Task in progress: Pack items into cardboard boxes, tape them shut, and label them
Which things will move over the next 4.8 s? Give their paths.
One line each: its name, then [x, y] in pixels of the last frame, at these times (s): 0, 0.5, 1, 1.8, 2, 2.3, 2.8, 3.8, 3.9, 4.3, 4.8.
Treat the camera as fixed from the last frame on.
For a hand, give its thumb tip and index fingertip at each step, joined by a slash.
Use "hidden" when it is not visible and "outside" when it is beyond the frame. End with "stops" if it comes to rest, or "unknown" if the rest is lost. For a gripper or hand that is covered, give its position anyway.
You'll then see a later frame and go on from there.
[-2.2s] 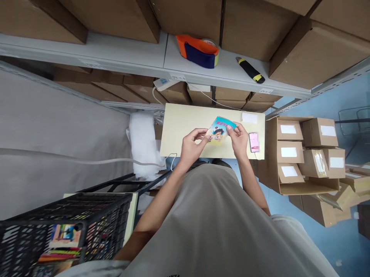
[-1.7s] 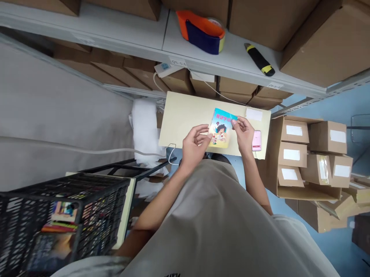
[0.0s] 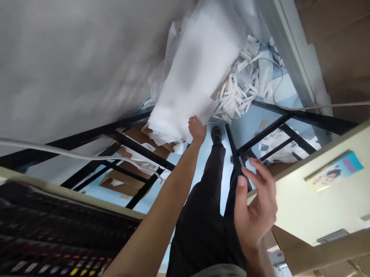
small blue and yellow children's book: [334, 172] [334, 172] [334, 172] [334, 172] [334, 172] [334, 172] [334, 172] [334, 172] [334, 172] [334, 172] [325, 167]
thin white foam wrapping sheet: [194, 96] [194, 97] [276, 188] [319, 194] [318, 196] [318, 192] [313, 188] [319, 204] [320, 206] [317, 201] [317, 200]
left hand: [206, 125]/[198, 117] [195, 122]/[195, 122] [292, 186]/[269, 169] [323, 205]/[325, 192] [322, 209]/[330, 202] [314, 207]/[319, 206] [302, 199]/[304, 202] [330, 231]/[311, 228] [339, 230]/[324, 210] [327, 216]/[327, 194] [322, 178]/[318, 162]
right hand: [241, 178]/[238, 166] [217, 160]/[212, 150] [328, 231]/[302, 213] [317, 222]/[311, 214] [317, 222]/[309, 215] [324, 221]/[313, 216] [320, 218]/[310, 215] [341, 215]/[355, 210] [328, 213]/[344, 207] [321, 208]/[334, 202] [318, 179]/[321, 166]

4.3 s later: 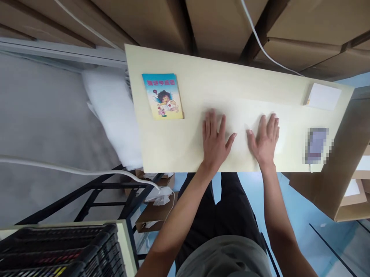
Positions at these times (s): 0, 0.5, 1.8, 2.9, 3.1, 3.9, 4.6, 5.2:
small blue and yellow children's book: [163, 97] [160, 97] [270, 129] [278, 126] [273, 124] [263, 127] [248, 125] [247, 126]
thin white foam wrapping sheet: [243, 127] [242, 125] [242, 125] [255, 124] [249, 123] [244, 125] [238, 124] [239, 124]
left hand: [239, 134]/[225, 114] [149, 110]/[141, 100] [262, 133]/[259, 130] [276, 133]/[273, 132] [272, 127]/[262, 134] [252, 128]/[256, 127] [236, 130]/[233, 122] [233, 129]/[234, 125]
right hand: [249, 130]/[261, 114] [177, 111]/[173, 99] [277, 137]/[274, 132] [280, 140]/[276, 137] [261, 142]/[256, 136] [257, 137]/[258, 124] [251, 135]/[249, 127] [257, 131]/[257, 121]

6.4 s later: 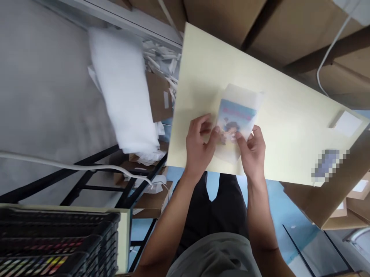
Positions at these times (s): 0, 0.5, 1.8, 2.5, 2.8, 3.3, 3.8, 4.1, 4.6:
small blue and yellow children's book: [234, 125] [208, 85] [217, 98] stops
thin white foam wrapping sheet: [236, 123] [209, 83] [218, 95] stops
left hand: [218, 127]/[214, 117] [189, 92]/[193, 87] outside outside outside unknown
right hand: [236, 133]/[239, 127] [210, 95]/[219, 89] outside outside outside unknown

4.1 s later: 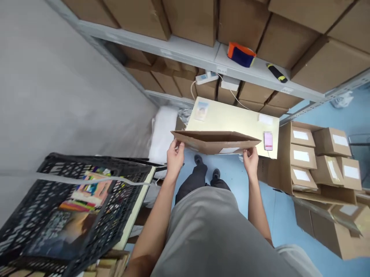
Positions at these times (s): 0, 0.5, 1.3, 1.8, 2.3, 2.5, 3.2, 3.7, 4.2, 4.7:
brown cardboard box with white label: [215, 142] [229, 125] [236, 107] [240, 108] [240, 109] [239, 110] [236, 110] [232, 114] [233, 117] [230, 121]
left hand: [184, 141]/[183, 139] [221, 123]/[222, 122] [218, 104]/[215, 110] [225, 116]/[226, 113] [230, 115]/[226, 114] [224, 112]/[224, 103] [231, 106]/[225, 100] [224, 109]/[218, 106] [225, 110]/[220, 107] [224, 112]/[218, 110]
right hand: [244, 149]/[246, 148] [247, 131]/[243, 133] [257, 119]/[257, 121] [243, 118]/[243, 118] [247, 123]/[246, 121] [248, 119]/[250, 114] [249, 111]/[251, 115] [245, 115]/[247, 118] [247, 117]/[249, 120] unknown

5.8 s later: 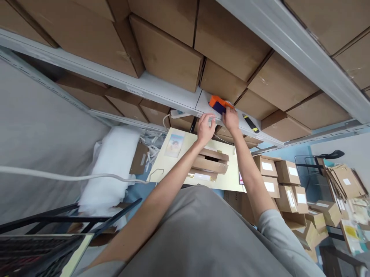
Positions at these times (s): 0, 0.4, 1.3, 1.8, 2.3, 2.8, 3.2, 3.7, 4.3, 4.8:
orange and blue tape dispenser: [220, 105] [215, 130] [223, 154] [222, 158] [222, 166] [216, 157] [214, 157] [216, 158] [224, 161] [246, 168]
left hand: [213, 118]/[217, 117] [211, 142]/[208, 139] [215, 152]/[214, 139] [214, 153]/[211, 154] [196, 154]/[192, 155] [194, 153]/[190, 156] [193, 156]/[190, 158] [193, 158]/[190, 158] [196, 156]/[193, 158] [195, 157]/[193, 157]
right hand: [220, 110]/[223, 107] [213, 141]/[213, 139] [223, 162]/[220, 157] [218, 166]/[221, 163] [220, 170]/[227, 173] [214, 160]/[223, 163] [212, 160]/[220, 163] [212, 161]/[221, 163] [220, 165]/[227, 167] [240, 171]/[248, 174]

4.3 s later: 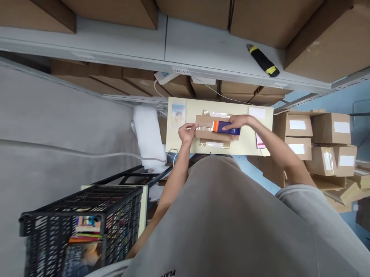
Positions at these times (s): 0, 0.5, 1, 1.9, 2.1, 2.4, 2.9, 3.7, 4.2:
brown cardboard box with white label: [215, 129] [215, 129] [215, 129] [215, 129] [215, 129] [219, 129] [219, 128] [216, 127] [215, 114]
orange and blue tape dispenser: [226, 128] [260, 133] [248, 110] [213, 43] [216, 42] stops
left hand: [198, 124]/[196, 126] [199, 125]/[198, 125] [199, 125]/[198, 125] [209, 87]/[216, 85] [196, 116]/[197, 111] [206, 128]/[197, 121] [206, 124]/[202, 122] [196, 134]/[196, 133] [180, 111]/[189, 113]
right hand: [220, 135]/[233, 134] [251, 137]/[262, 139] unknown

